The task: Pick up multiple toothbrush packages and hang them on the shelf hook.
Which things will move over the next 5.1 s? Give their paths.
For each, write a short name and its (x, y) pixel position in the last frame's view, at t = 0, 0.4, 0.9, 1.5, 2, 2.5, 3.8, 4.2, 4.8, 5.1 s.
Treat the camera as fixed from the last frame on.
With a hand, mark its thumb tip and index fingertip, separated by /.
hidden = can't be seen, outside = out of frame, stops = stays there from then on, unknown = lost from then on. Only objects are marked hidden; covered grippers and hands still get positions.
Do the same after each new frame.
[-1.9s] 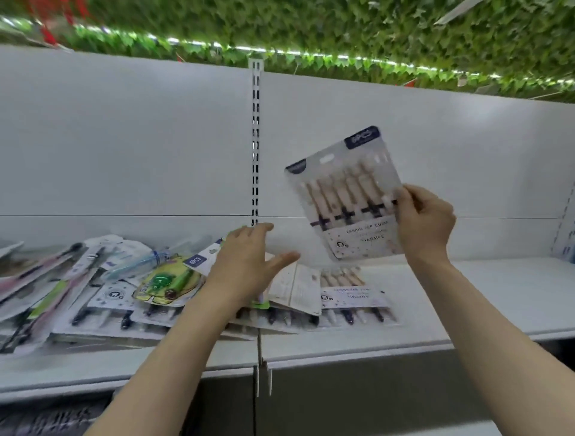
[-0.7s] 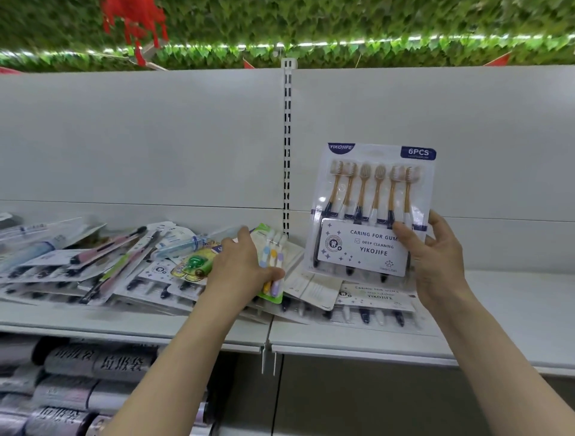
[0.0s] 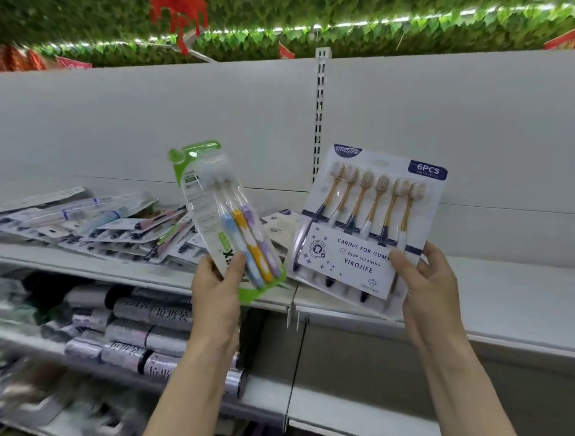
white six-pack of toothbrushes: (367, 227) (118, 268) outside outside outside outside outside stops
green three-pack of toothbrushes: (229, 220) (60, 282) outside outside outside outside outside outside outside outside
left hand: (241, 253)/(238, 246) (57, 322)/(57, 307) outside outside outside outside outside outside outside outside
right hand: (393, 254)/(402, 238) (166, 288)/(176, 265) outside outside outside outside outside outside outside outside

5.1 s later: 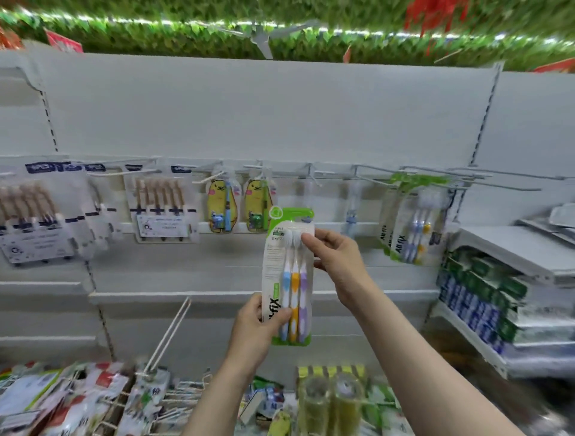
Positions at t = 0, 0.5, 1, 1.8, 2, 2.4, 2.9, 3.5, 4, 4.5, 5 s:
green three-pack of toothbrushes: (288, 276) (388, 255) (418, 231) (425, 229) stops
left hand: (291, 310)/(287, 298) (386, 285)/(384, 272) (414, 258)/(412, 246) (458, 290)/(426, 289) (563, 274)/(524, 261) outside outside outside outside outside outside
right hand: (303, 238)/(299, 235) (412, 223)/(415, 219) (442, 202)/(445, 199) (512, 231)/(506, 225) outside outside outside outside outside outside outside

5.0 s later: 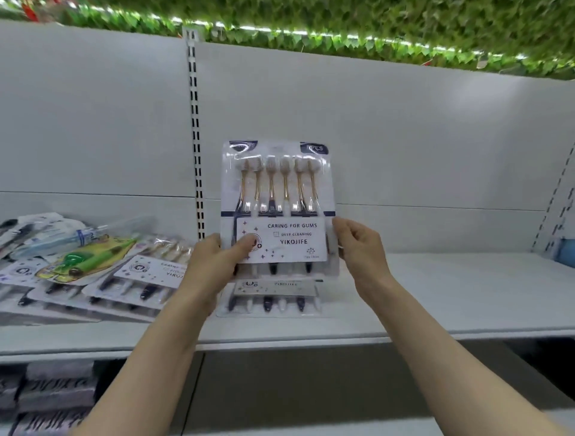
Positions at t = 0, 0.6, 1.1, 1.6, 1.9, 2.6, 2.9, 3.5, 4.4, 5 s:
white six-pack of toothbrushes: (279, 209) (261, 242) (357, 196) (439, 222) (469, 228) (416, 279) outside hidden hidden hidden
white six-pack of toothbrushes: (272, 292) (272, 292) (287, 285) (331, 312) (329, 318) (165, 361) outside hidden hidden hidden
left hand: (253, 234)/(246, 242) (240, 255)/(236, 260) (284, 266)/(267, 259) (323, 307)/(303, 286) (340, 326)/(268, 285) (137, 428)/(102, 406) unknown
right hand: (336, 219)/(322, 230) (315, 266)/(317, 266) (373, 230)/(374, 229) (447, 252)/(446, 253) (466, 262)/(475, 266) (430, 315)/(434, 307) (57, 435)/outside outside unknown

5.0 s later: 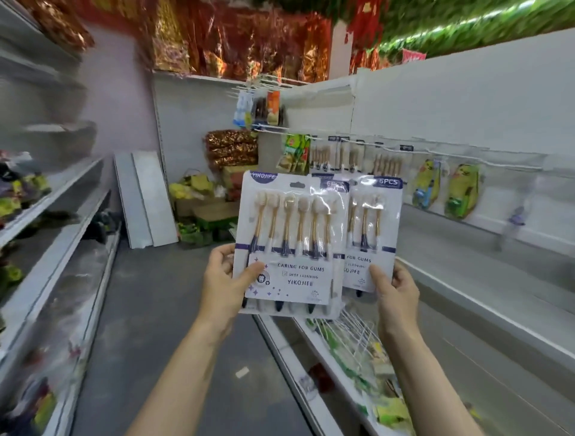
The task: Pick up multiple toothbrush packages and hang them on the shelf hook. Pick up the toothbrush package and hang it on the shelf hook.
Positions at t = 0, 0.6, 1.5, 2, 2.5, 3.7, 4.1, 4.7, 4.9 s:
white six-pack of toothbrushes: (367, 234) (299, 154) (281, 139) (275, 118) (275, 118) hidden hidden hidden hidden
white six-pack of toothbrushes: (290, 245) (282, 195) (309, 190) (320, 190) (335, 183) (337, 170) (337, 170) hidden hidden
left hand: (261, 264)/(243, 248) (256, 184)/(249, 176) (268, 169)/(268, 165) (274, 167)/(278, 165) (290, 167)/(289, 162) (311, 212)/(313, 207) (383, 233)/(403, 216) outside unknown
right hand: (371, 266)/(378, 258) (313, 179)/(316, 176) (308, 176)/(313, 174) (314, 158)/(321, 157) (310, 146)/(321, 144) (343, 211)/(357, 213) (441, 252)/(474, 248) unknown

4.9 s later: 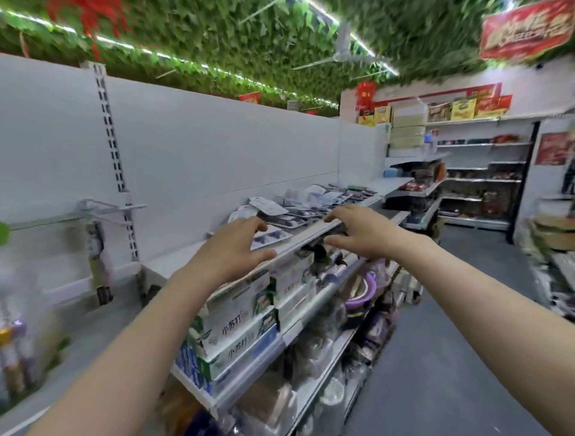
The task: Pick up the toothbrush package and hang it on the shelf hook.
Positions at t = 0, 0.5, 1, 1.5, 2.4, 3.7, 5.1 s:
white six-pack of toothbrushes: hidden hidden hidden (374, 181) (367, 182) (374, 165) (373, 167)
yellow pack with green children's toothbrush: hidden (358, 186) (358, 186) (363, 182) (371, 177) (397, 172) (397, 172)
left hand: (277, 251)/(266, 226) (339, 218)/(330, 207) (372, 188)/(364, 183) (375, 184)/(363, 182) (365, 183)/(359, 184) (365, 188)/(352, 184) (371, 181)/(355, 182)
right hand: (323, 239)/(325, 220) (366, 212)/(365, 202) (389, 186)/(388, 183) (377, 183)/(376, 183) (368, 179)/(364, 184) (376, 175)/(374, 173) (373, 177)/(374, 174)

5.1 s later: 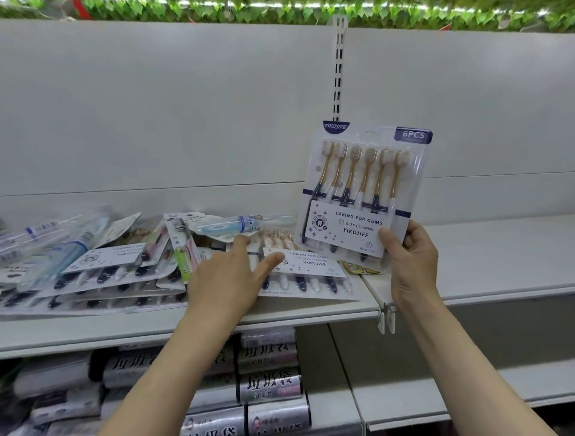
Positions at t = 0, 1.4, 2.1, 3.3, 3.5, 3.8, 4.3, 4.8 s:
white six-pack of toothbrushes: (361, 196) (355, 187) (381, 168) outside outside outside hidden hidden
white six-pack of toothbrushes: (296, 265) (295, 261) (303, 246) hidden hidden hidden hidden hidden
left hand: (284, 251)/(248, 234) (279, 242)/(253, 229) (280, 254)/(274, 247) unknown
right hand: (382, 230)/(390, 219) (371, 225)/(381, 213) (395, 215)/(404, 202) outside outside outside unknown

